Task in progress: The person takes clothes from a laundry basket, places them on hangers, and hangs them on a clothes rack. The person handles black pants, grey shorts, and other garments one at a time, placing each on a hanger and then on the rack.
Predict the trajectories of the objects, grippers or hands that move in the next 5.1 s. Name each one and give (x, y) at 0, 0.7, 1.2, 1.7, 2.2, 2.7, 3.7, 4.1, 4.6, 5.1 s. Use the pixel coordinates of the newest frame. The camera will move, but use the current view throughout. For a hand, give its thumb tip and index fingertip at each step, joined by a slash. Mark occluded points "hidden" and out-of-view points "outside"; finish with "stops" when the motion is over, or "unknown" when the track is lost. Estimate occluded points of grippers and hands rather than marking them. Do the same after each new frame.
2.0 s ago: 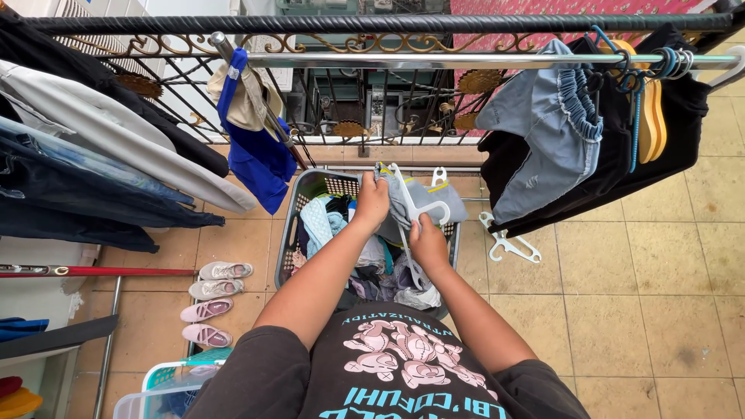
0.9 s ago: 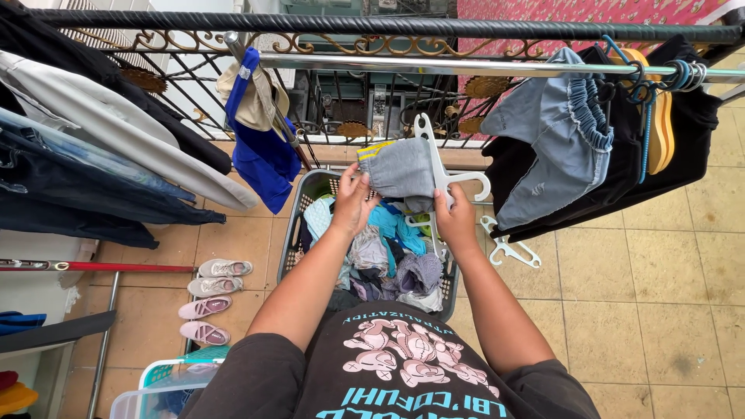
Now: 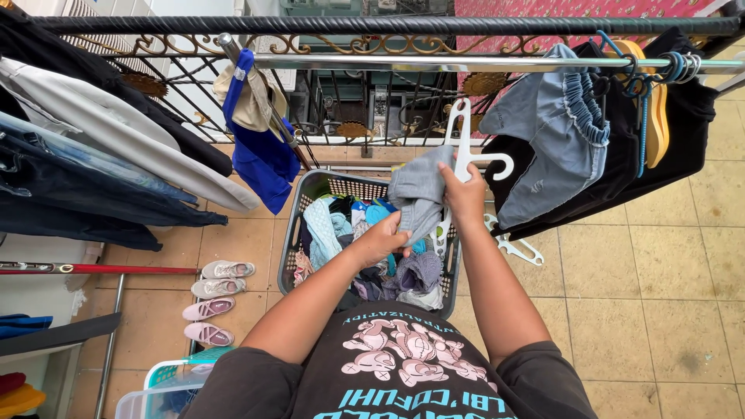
grey pants with yellow stripes: (419, 192) (388, 184) (400, 154) (406, 168) (405, 182) (392, 208) (361, 184) (373, 193) (381, 180) (352, 194)
white plastic hanger: (462, 161) (420, 170) (409, 161) (410, 156) (437, 168) (411, 178) (411, 133) (369, 163) (387, 118) (389, 146)
left hand: (412, 233)/(419, 219) (381, 200)/(378, 207) (347, 171)/(346, 177) (374, 193)/(371, 200) (395, 221)/(399, 220) (399, 187)/(399, 190) (313, 198)/(315, 186) (331, 180)/(318, 165) (326, 127)/(324, 146) (286, 159)/(282, 170)
right hand: (441, 165)/(449, 161) (418, 187)/(417, 172) (484, 131)/(479, 133) (430, 185)/(460, 152) (433, 177)/(443, 165) (414, 196)/(419, 179) (420, 158)/(423, 138) (390, 181)/(378, 161) (417, 139)/(399, 117) (411, 170)/(401, 151)

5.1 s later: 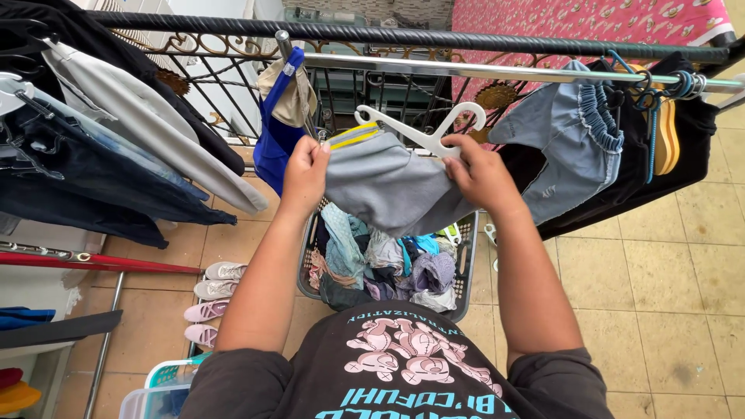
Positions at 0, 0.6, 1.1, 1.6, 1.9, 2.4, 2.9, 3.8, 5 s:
grey pants with yellow stripes: (390, 184) (383, 200) (405, 180) (468, 185) (510, 164) (511, 110) (527, 141) (518, 153) (558, 119)
white plastic hanger: (428, 140) (385, 165) (418, 148) (520, 147) (611, 116) (601, 64) (637, 108) (611, 106) (708, 60)
left hand: (328, 149)/(322, 160) (343, 178)/(341, 171) (351, 157)/(346, 153) (435, 170)/(440, 165) (485, 155)/(482, 155) (490, 122)/(486, 115) (509, 166)/(507, 154) (511, 156)/(500, 164) (582, 128)/(566, 137)
right hand: (448, 163)/(440, 145) (420, 177)/(413, 166) (467, 170)/(468, 158) (520, 156)/(529, 144) (564, 137)/(588, 117) (523, 173)/(524, 154) (536, 161)/(535, 146) (535, 139)/(539, 130) (579, 125)/(578, 108)

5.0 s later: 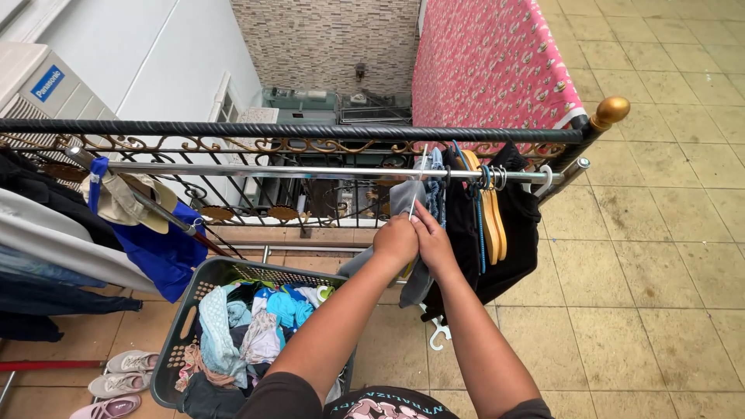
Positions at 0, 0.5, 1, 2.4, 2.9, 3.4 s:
grey pants with yellow stripes: (403, 209) (400, 211) (401, 218) (399, 228) stops
white plastic hanger: (419, 180) (409, 195) (410, 193) (352, 223) (352, 223) hidden
left hand: (414, 221)/(408, 228) (397, 247)/(397, 232) (422, 265)/(415, 255) (240, 379)/(246, 366) (219, 382)/(228, 368) (207, 411)/(211, 400)
right hand: (412, 217)/(414, 200) (400, 243)/(427, 216) (405, 248)/(421, 230) (337, 356)/(343, 347) (298, 352)/(310, 337) (293, 332)/(297, 323)

